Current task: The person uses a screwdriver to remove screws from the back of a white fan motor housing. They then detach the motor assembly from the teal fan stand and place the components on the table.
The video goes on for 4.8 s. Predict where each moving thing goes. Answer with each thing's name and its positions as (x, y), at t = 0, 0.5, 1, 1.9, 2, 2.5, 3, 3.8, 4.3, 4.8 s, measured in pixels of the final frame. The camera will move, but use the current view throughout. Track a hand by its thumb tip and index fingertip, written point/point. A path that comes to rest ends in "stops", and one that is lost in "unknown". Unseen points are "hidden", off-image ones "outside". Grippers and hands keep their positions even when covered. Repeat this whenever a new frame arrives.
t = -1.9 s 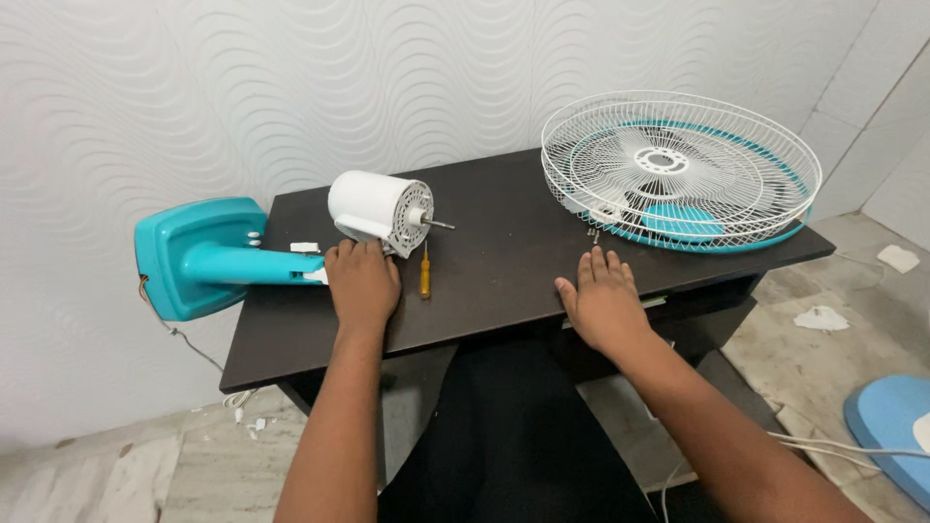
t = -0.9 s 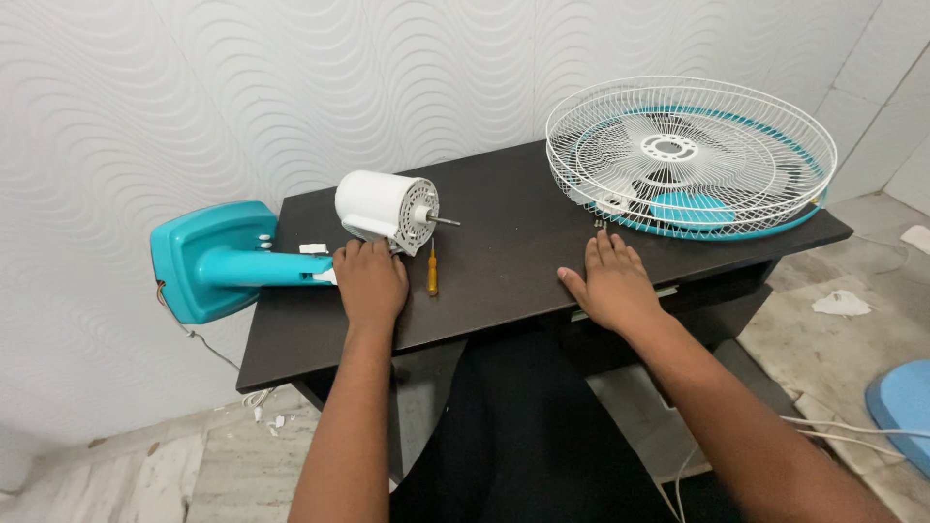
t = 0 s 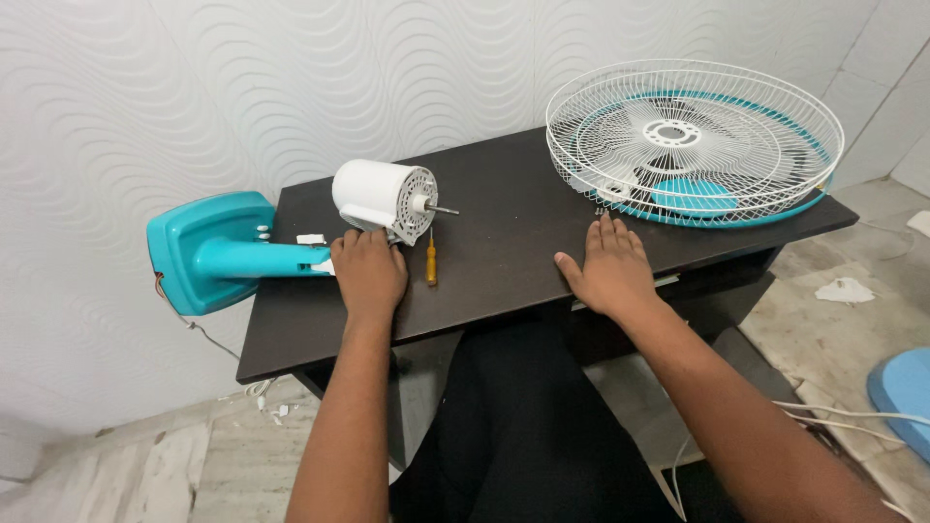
white fan motor housing: (376, 196) (376, 196) (376, 196) (376, 196) (376, 196) (376, 196) (376, 196) (383, 169) (360, 145) (362, 145)
teal fan stand: (224, 256) (224, 256) (224, 256) (224, 256) (224, 256) (224, 256) (224, 256) (202, 242) (185, 223) (199, 209)
white perforated motor cover plate: (417, 203) (417, 203) (417, 203) (417, 203) (417, 203) (417, 203) (417, 203) (394, 195) (375, 167) (375, 172)
left hand: (394, 246)/(382, 244) (396, 245)/(385, 242) (395, 246)/(383, 245) (393, 246)/(382, 244) (394, 245)/(381, 244) (394, 246)/(382, 243) (382, 243)/(377, 242) (357, 221)/(359, 217) (324, 185)/(326, 166) (354, 185)/(350, 176)
right hand: (559, 253)/(599, 220) (565, 253)/(583, 221) (559, 251)/(580, 220) (558, 253)/(581, 223) (559, 253)/(582, 223) (561, 253)/(584, 223) (534, 264)/(553, 237) (411, 185)/(416, 158) (399, 164)/(415, 158) (402, 167)/(417, 162)

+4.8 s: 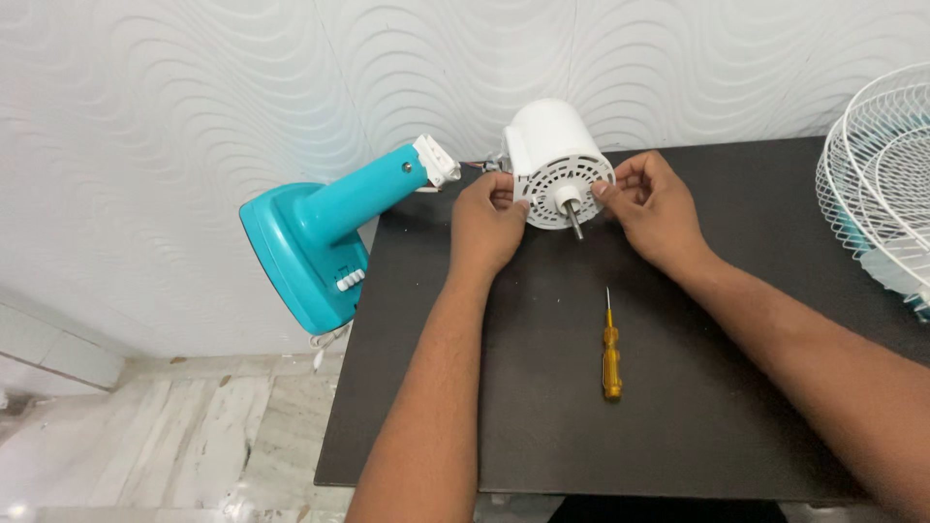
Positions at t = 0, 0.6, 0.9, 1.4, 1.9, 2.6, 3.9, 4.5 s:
white fan motor housing: (554, 150) (548, 152) (548, 152) (550, 153) (542, 151) (560, 144) (568, 151) (578, 161)
white perforated motor cover plate: (565, 193) (557, 198) (564, 200) (545, 202) (543, 203) (584, 203) (578, 207) (586, 218)
left hand: (525, 200)/(521, 186) (536, 195)/(511, 199) (541, 197)/(515, 199) (547, 191)/(504, 169) (528, 183)/(514, 167) (570, 205)/(590, 166) (569, 201)/(543, 175) (579, 210)/(562, 173)
right hand: (596, 186)/(615, 180) (571, 204)/(609, 191) (577, 187)/(612, 194) (577, 202)/(599, 220) (578, 206)/(589, 224) (588, 202)/(599, 146) (590, 190)/(616, 161) (600, 202)/(627, 177)

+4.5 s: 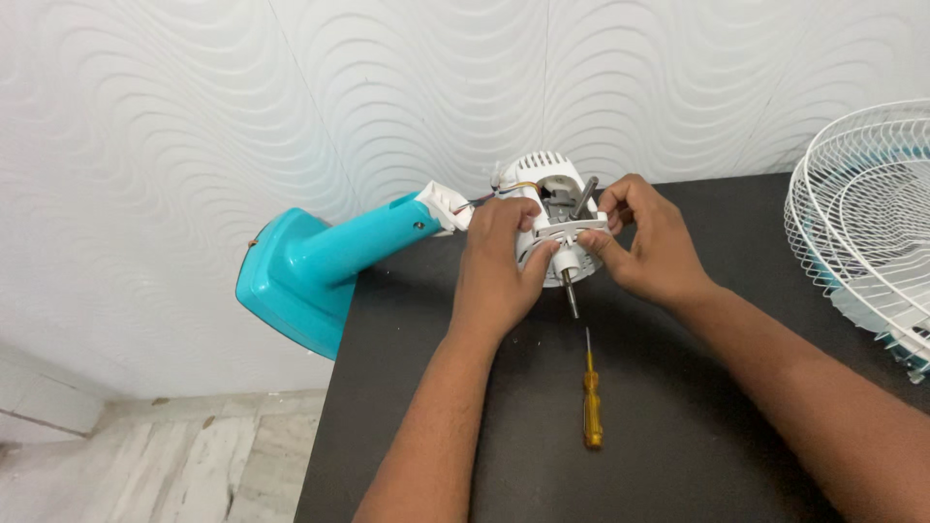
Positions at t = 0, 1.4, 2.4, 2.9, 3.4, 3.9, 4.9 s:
white fan motor housing: (552, 199) (522, 194) (474, 192) (476, 189) (523, 183) (527, 191) (459, 183)
yellow-handled screwdriver: (591, 394) (591, 394) (591, 394) (591, 394) (591, 394) (591, 394) (574, 274)
white perforated motor cover plate: (564, 254) (531, 247) (485, 243) (484, 254) (530, 246) (562, 230) (489, 219)
left hand: (555, 247)/(537, 211) (491, 246)/(492, 217) (415, 213)/(440, 228) (396, 216)/(429, 220) (471, 215)/(487, 215) (510, 204)/(515, 247) (433, 203)/(398, 194)
right hand: (577, 238)/(602, 214) (557, 252)/(581, 240) (546, 267)/(551, 242) (534, 279)/(551, 217) (567, 238)/(576, 206) (588, 226)/(589, 177) (565, 266)/(586, 282)

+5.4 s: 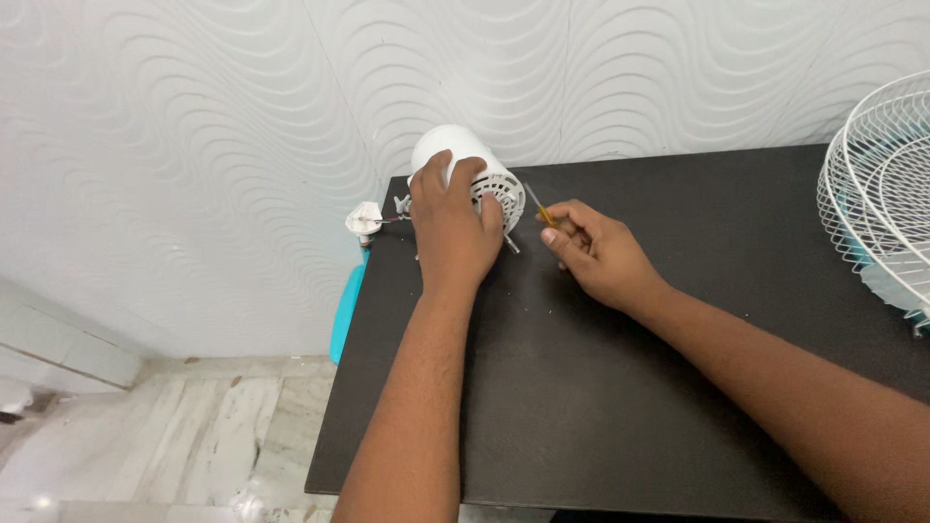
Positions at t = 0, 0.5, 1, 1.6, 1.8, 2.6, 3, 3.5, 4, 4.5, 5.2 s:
white fan motor housing: (459, 169) (475, 173) (472, 181) (473, 182) (471, 180) (475, 185) (474, 181) (469, 185) (474, 187) (478, 188) (463, 186)
yellow-handled screwdriver: (551, 224) (565, 207) (550, 235) (556, 238) (557, 232) (565, 222) (552, 231) (548, 233) (559, 227) (560, 235) (554, 246)
white perforated motor cover plate: (496, 206) (504, 218) (502, 231) (504, 229) (502, 227) (505, 229) (504, 227) (501, 228) (501, 232) (494, 239) (480, 238)
left hand: (490, 200)/(475, 165) (494, 204)/(493, 182) (493, 170)/(493, 183) (493, 176)/(496, 185) (492, 188)/(496, 189) (493, 213)/(498, 188) (495, 214)/(500, 189) (497, 215)/(502, 190) (499, 217)/(506, 204) (469, 184)/(469, 178) (478, 179)/(434, 181)
right hand: (546, 234)/(543, 222) (563, 222)/(567, 215) (550, 248)/(552, 230) (548, 242)/(556, 231) (549, 241)/(553, 224) (562, 227)/(560, 211) (550, 238)/(549, 236) (544, 240)/(546, 240) (552, 234)/(554, 225) (556, 242)/(554, 241) (546, 274)/(530, 246)

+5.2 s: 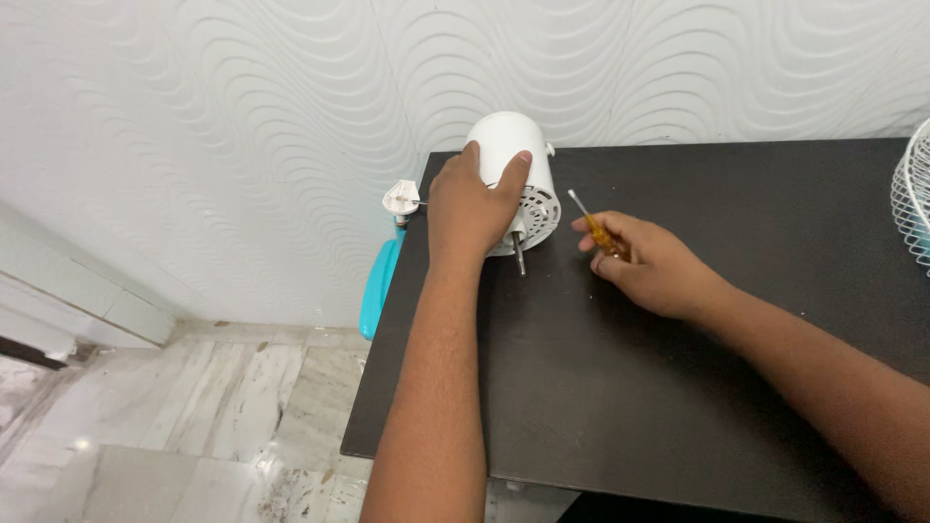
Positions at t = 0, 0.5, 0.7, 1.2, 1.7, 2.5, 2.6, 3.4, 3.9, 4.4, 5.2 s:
yellow-handled screwdriver: (599, 232) (604, 240) (605, 235) (615, 234) (604, 244) (599, 243) (603, 245) (627, 224) (624, 228) (610, 232) (649, 234)
left hand: (527, 158)/(478, 158) (545, 165)/(529, 149) (551, 179)/(549, 173) (546, 193)/(547, 182) (534, 207)/(553, 191) (518, 224)/(547, 172) (521, 222)/(549, 172) (538, 200)/(551, 185) (554, 207)/(565, 187) (545, 172)/(539, 205) (538, 172)/(520, 208)
right hand: (588, 260)/(573, 231) (615, 257)/(581, 207) (611, 248)/(612, 231) (607, 245)/(606, 226) (592, 250)/(599, 244) (586, 255)/(596, 248) (589, 253)/(595, 244) (618, 227)/(615, 228) (612, 231)/(611, 236) (598, 247)/(592, 232) (644, 192)/(648, 220)

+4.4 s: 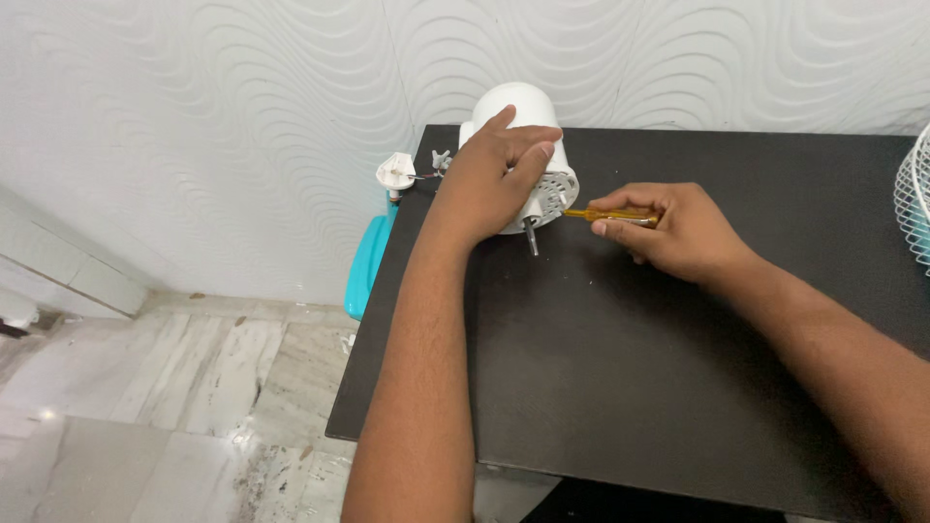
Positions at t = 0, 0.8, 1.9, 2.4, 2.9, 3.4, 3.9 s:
yellow-handled screwdriver: (610, 215) (650, 218) (650, 242) (648, 246) (650, 240) (634, 235) (630, 239)
white perforated motor cover plate: (536, 202) (538, 204) (535, 196) (540, 224) (537, 223) (528, 215) (528, 217)
left hand: (548, 149)/(539, 184) (540, 149)/(520, 187) (482, 136)/(470, 120) unknown
right hand: (597, 230)/(591, 215) (647, 175)/(649, 204) (599, 226)/(596, 194) (592, 239)/(605, 216) (591, 239)/(598, 212) (583, 227)/(588, 219) (580, 231)/(584, 224)

